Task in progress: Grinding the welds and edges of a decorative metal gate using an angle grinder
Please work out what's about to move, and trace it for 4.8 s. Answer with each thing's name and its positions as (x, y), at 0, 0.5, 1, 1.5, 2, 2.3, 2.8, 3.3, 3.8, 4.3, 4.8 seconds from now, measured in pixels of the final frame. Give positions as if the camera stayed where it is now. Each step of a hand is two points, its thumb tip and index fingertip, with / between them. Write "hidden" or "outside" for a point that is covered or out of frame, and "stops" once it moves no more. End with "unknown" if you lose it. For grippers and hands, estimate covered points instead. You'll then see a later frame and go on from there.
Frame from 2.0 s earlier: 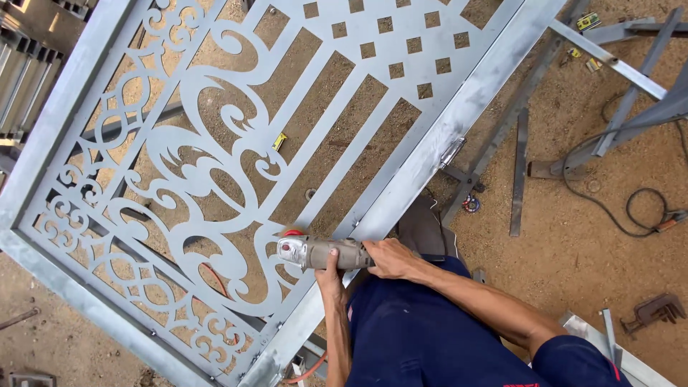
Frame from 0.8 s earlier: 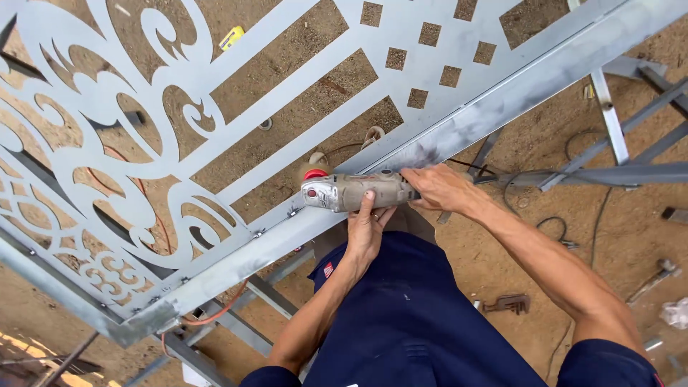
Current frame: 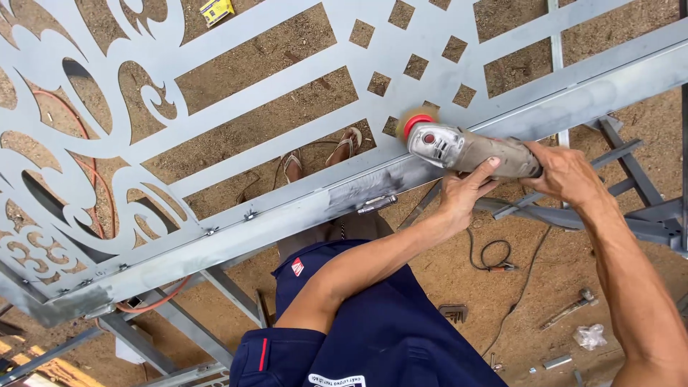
grey corded angle grinder with red wire brush: (473, 152) (416, 161) (519, 136) (437, 158) (497, 123) (505, 106) (584, 81) (602, 64) (475, 114) (478, 64) (379, 171)
left hand: (495, 164)/(489, 160) (457, 161)/(433, 168) (554, 147)/(510, 149) (479, 173)/(446, 170) (520, 146)/(488, 130) (540, 131)/(495, 118) (616, 104)/(566, 94) (631, 86)/(580, 78) (516, 126)/(471, 120) (506, 83)/(469, 81) (391, 193)/(373, 181)
right hand: (520, 184)/(519, 141) (468, 190)/(469, 160) (541, 191)/(551, 164) (464, 203)/(474, 181) (475, 188)/(489, 180) (488, 175)/(500, 167) (532, 153)/(542, 148) (543, 139)/(555, 132) (460, 182)/(472, 171) (460, 139)/(474, 131) (381, 229)/(392, 222)

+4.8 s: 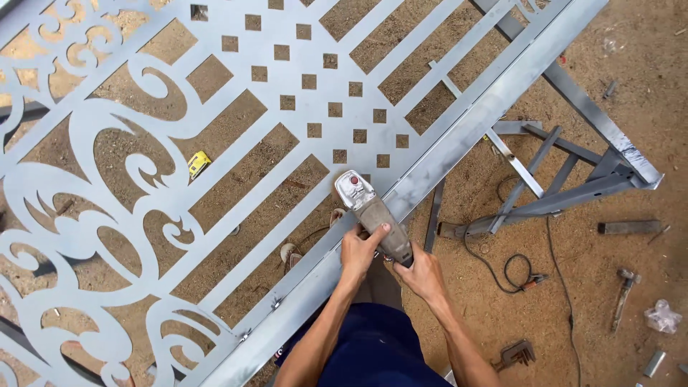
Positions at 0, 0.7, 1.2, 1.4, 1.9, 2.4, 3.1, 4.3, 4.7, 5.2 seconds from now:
grey corded angle grinder with red wire brush: (373, 216) (381, 131) (393, 100) (375, 124) (372, 84) (351, 82) (361, 64) (305, 92) (286, 72) (293, 67)
left hand: (389, 222)/(372, 224) (403, 131)/(382, 142) (414, 93)/(390, 110) (398, 117)/(380, 130) (385, 76)/(365, 91) (363, 77)/(348, 95) (372, 64)/(357, 78) (313, 90)/(305, 104) (300, 68)/(288, 87) (316, 60)/(303, 77)
right hand: (397, 265)/(404, 256) (404, 181)/(411, 173) (412, 153)/(420, 145) (403, 172)/(411, 162) (393, 136)/(404, 130) (379, 136)/(387, 126) (383, 118)/(390, 112) (344, 135)/(349, 124) (327, 120)/(332, 111) (335, 111)/(341, 101)

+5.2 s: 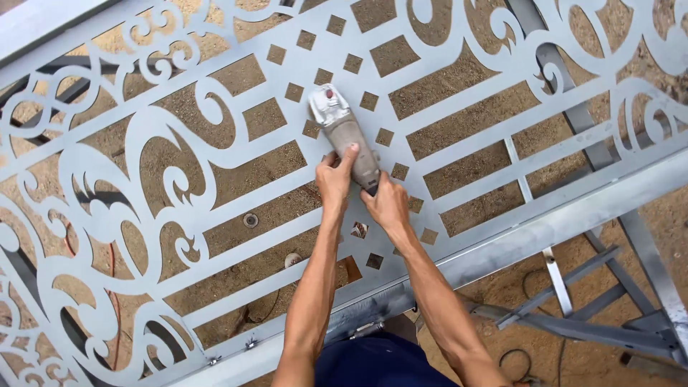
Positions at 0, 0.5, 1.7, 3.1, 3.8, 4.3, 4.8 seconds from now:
grey corded angle grinder with red wire brush: (345, 135) (396, 141) (282, 184) (269, 94) (289, 301) outside (50, 370)
left hand: (366, 144)/(351, 146) (401, 153)/(384, 154) (277, 204)/(275, 196) (265, 103)/(260, 108) (254, 335)/(274, 311) outside (24, 385)/(48, 339)
right hand: (372, 188)/(382, 178) (399, 197)/(411, 192) (304, 233)/(314, 224) (292, 155)/(301, 146) (315, 376)/(325, 352) outside (333, 365)/(344, 328)

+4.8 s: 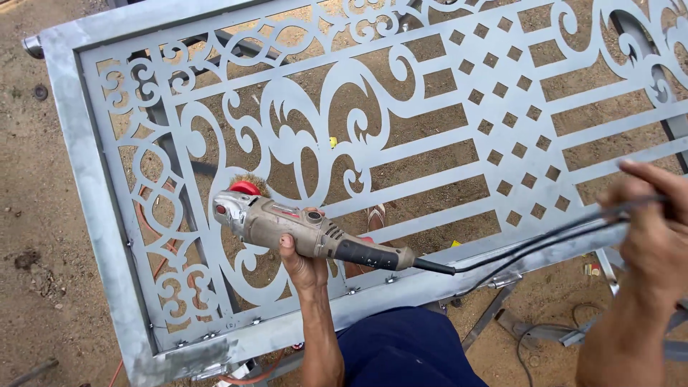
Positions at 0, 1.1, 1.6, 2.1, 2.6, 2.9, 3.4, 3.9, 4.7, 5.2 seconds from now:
grey corded angle grinder with red wire brush: (296, 229) (385, 109) (338, 107) (383, 104) (336, 157) (335, 150) (283, 116) (327, 134) (289, 161) (329, 161)
left hand: (284, 232)/(290, 207) (405, 111)/(392, 117) (403, 101)/(393, 108) (396, 99)/(385, 105) (357, 140)/(348, 150) (351, 144)/(341, 147) (301, 104)/(298, 119) (338, 125)/(329, 133) (306, 156)/(302, 165) (345, 160)/(338, 166)
right hand: (623, 202)/(653, 162) (397, 161)/(403, 157) (383, 153)/(392, 151) (382, 159)/(388, 154) (370, 198)/(376, 186) (364, 196)/(368, 187) (319, 156)/(323, 148) (348, 179)/(353, 172) (325, 206)/(331, 195) (349, 211)/(355, 201)

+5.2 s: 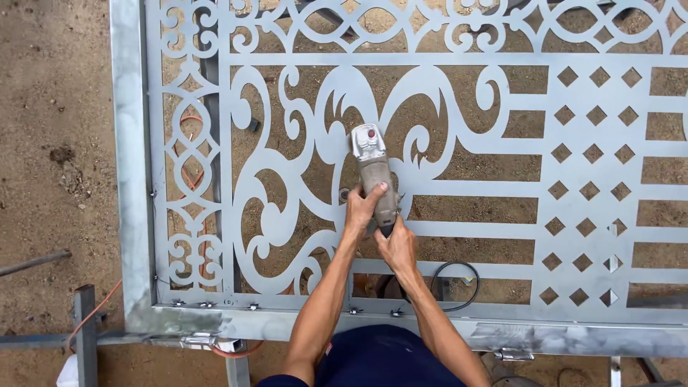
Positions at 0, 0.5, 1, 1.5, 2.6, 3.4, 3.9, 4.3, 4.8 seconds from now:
grey corded angle grinder with red wire brush: (376, 175) (373, 223) (419, 215) (448, 189) (392, 213) (372, 256) (295, 187) (271, 198) (272, 225)
left hand: (396, 188)/(384, 184) (393, 231)/(375, 228) (440, 228)/(424, 218) (472, 201)/(453, 194) (402, 232)/(387, 219) (377, 271)/(367, 254) (304, 196)/(302, 194) (282, 198)/(283, 199) (283, 223)/(282, 222)
right hand: (380, 231)/(389, 222) (382, 280)/(392, 262) (415, 272)/(425, 262) (438, 246)/(449, 239) (394, 269)/(406, 261) (382, 311)/(395, 296) (321, 238)/(328, 226) (308, 243)/(315, 227) (311, 263)/(318, 244)

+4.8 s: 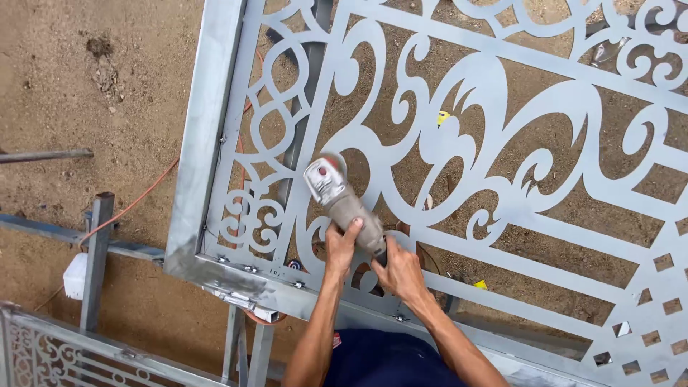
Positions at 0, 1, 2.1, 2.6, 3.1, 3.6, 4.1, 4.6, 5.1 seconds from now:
grey corded angle grinder with red wire brush: (346, 209) (373, 77) (470, 85) (516, 103) (560, 97) (562, 67) (559, 37) (464, 52) outside
left hand: (367, 215)/(357, 208) (391, 88)/(377, 89) (476, 103)/(457, 98) (530, 119)/(503, 112) (582, 117)/(548, 108) (581, 82)/(546, 79) (580, 54)/(543, 54) (483, 63)/(456, 66) outside/(473, 8)
right hand: (376, 258)/(387, 241) (392, 142)/(402, 133) (444, 153)/(456, 149) (480, 169)/(492, 165) (516, 162)/(525, 161) (516, 141)/(525, 137) (519, 113)/(529, 112) (449, 126)/(461, 123) (478, 66)/(486, 65)

